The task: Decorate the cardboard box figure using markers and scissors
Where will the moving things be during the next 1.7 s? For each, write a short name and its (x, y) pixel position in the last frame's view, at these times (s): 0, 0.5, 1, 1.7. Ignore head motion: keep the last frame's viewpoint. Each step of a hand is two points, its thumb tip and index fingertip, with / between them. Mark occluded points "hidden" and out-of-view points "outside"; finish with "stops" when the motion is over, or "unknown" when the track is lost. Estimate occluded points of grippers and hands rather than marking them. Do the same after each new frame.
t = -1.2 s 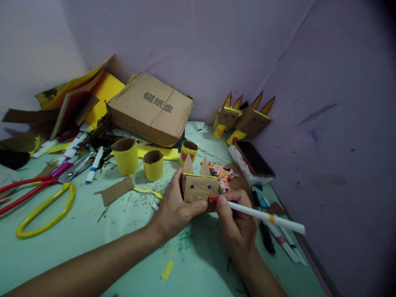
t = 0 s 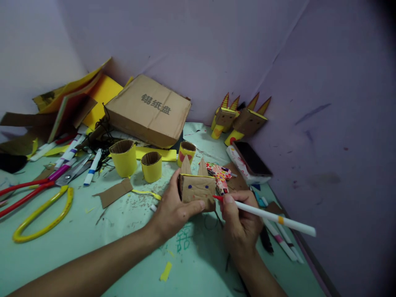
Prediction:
white marker with red tip and orange band: (265, 214) (254, 212) stops

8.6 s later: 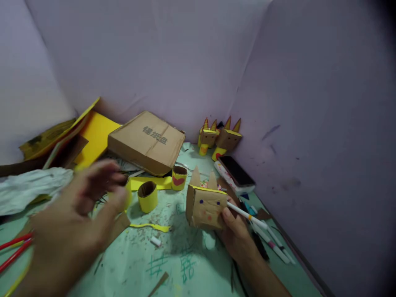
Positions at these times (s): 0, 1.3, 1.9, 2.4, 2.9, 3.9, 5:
cardboard box figure with pointed ears and blue eyes: (207, 206) (200, 216) stops
white marker with red tip and orange band: (246, 215) (263, 231) (258, 222) (259, 227) (253, 225) (250, 224) (249, 223)
left hand: (146, 198)/(131, 172) (193, 214)/(189, 207) (194, 215)/(189, 207) stops
right hand: (222, 209)/(217, 195) (230, 218)/(228, 220) (231, 215)/(226, 223) (228, 217)/(225, 227) (225, 215)/(222, 223) (223, 215)/(221, 224) (221, 215)/(220, 223)

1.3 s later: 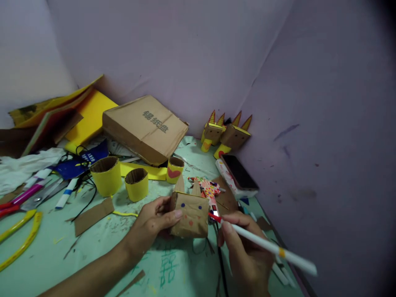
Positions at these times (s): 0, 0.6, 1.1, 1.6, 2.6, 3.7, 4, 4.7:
white marker with red tip and orange band: (263, 243) (258, 231) (259, 237) (252, 233) (248, 233) (247, 230) stops
right hand: (224, 221)/(222, 223) (226, 218)/(218, 226) (222, 219)/(218, 230) (219, 217)/(214, 226) (217, 216)/(214, 226) (215, 216)/(212, 225) (215, 217)/(213, 228) (218, 214)/(216, 225)

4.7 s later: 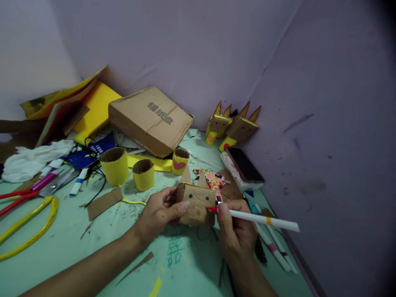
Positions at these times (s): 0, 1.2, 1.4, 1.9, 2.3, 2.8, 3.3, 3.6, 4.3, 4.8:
white marker with red tip and orange band: (253, 218) (255, 219) (253, 232) (240, 214) (238, 216) stops
right hand: (224, 204)/(221, 214) (215, 201)/(213, 212) (211, 210)/(209, 221) (207, 203)/(205, 216) (204, 204)/(202, 212) stops

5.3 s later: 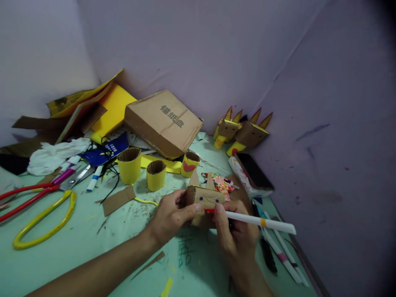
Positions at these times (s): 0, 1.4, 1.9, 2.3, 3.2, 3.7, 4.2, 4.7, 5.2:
white marker with red tip and orange band: (250, 219) (294, 214) (250, 216) (283, 222) (259, 219) (270, 233) (265, 231) (303, 243) (258, 221)
left hand: (204, 206)/(203, 195) (203, 205)/(197, 193) (205, 206)/(201, 193) (204, 207)/(200, 193) (203, 207)/(200, 192) (204, 207)/(201, 193) (206, 207)/(203, 195) (202, 206)/(197, 191) (197, 197)/(195, 184)
right hand: (218, 206)/(215, 216) (264, 192)/(254, 196) (220, 206)/(214, 217) (245, 205)/(235, 213) (228, 207)/(220, 220) (232, 213)/(224, 222) (227, 212)/(220, 220) (263, 207)/(251, 203) (239, 195)/(229, 191)

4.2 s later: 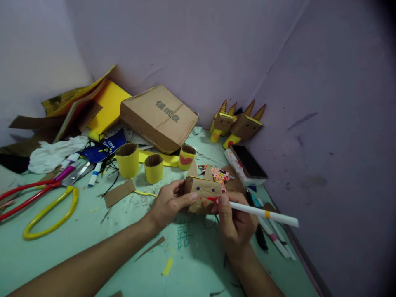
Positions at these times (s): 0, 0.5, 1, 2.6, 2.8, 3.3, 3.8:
cardboard box figure with pointed ears and blue eyes: (204, 195) (202, 195) (199, 186) (202, 190) (202, 192) (202, 194) (192, 197)
white marker with red tip and orange band: (253, 211) (285, 219) (248, 204) (233, 201) (239, 201) (235, 197) (229, 202)
left hand: (201, 194)/(199, 185) (197, 194)/(194, 182) (193, 186)/(191, 175) (192, 192)/(191, 177) (193, 194)/(193, 177) (193, 202)/(196, 178) (179, 200)/(185, 177)
right hand: (220, 198)/(213, 205) (252, 191)/(242, 189) (231, 182)/(223, 180) (221, 183)/(212, 180) (225, 182)/(215, 178) (215, 192)/(218, 173) (216, 191)/(213, 179)

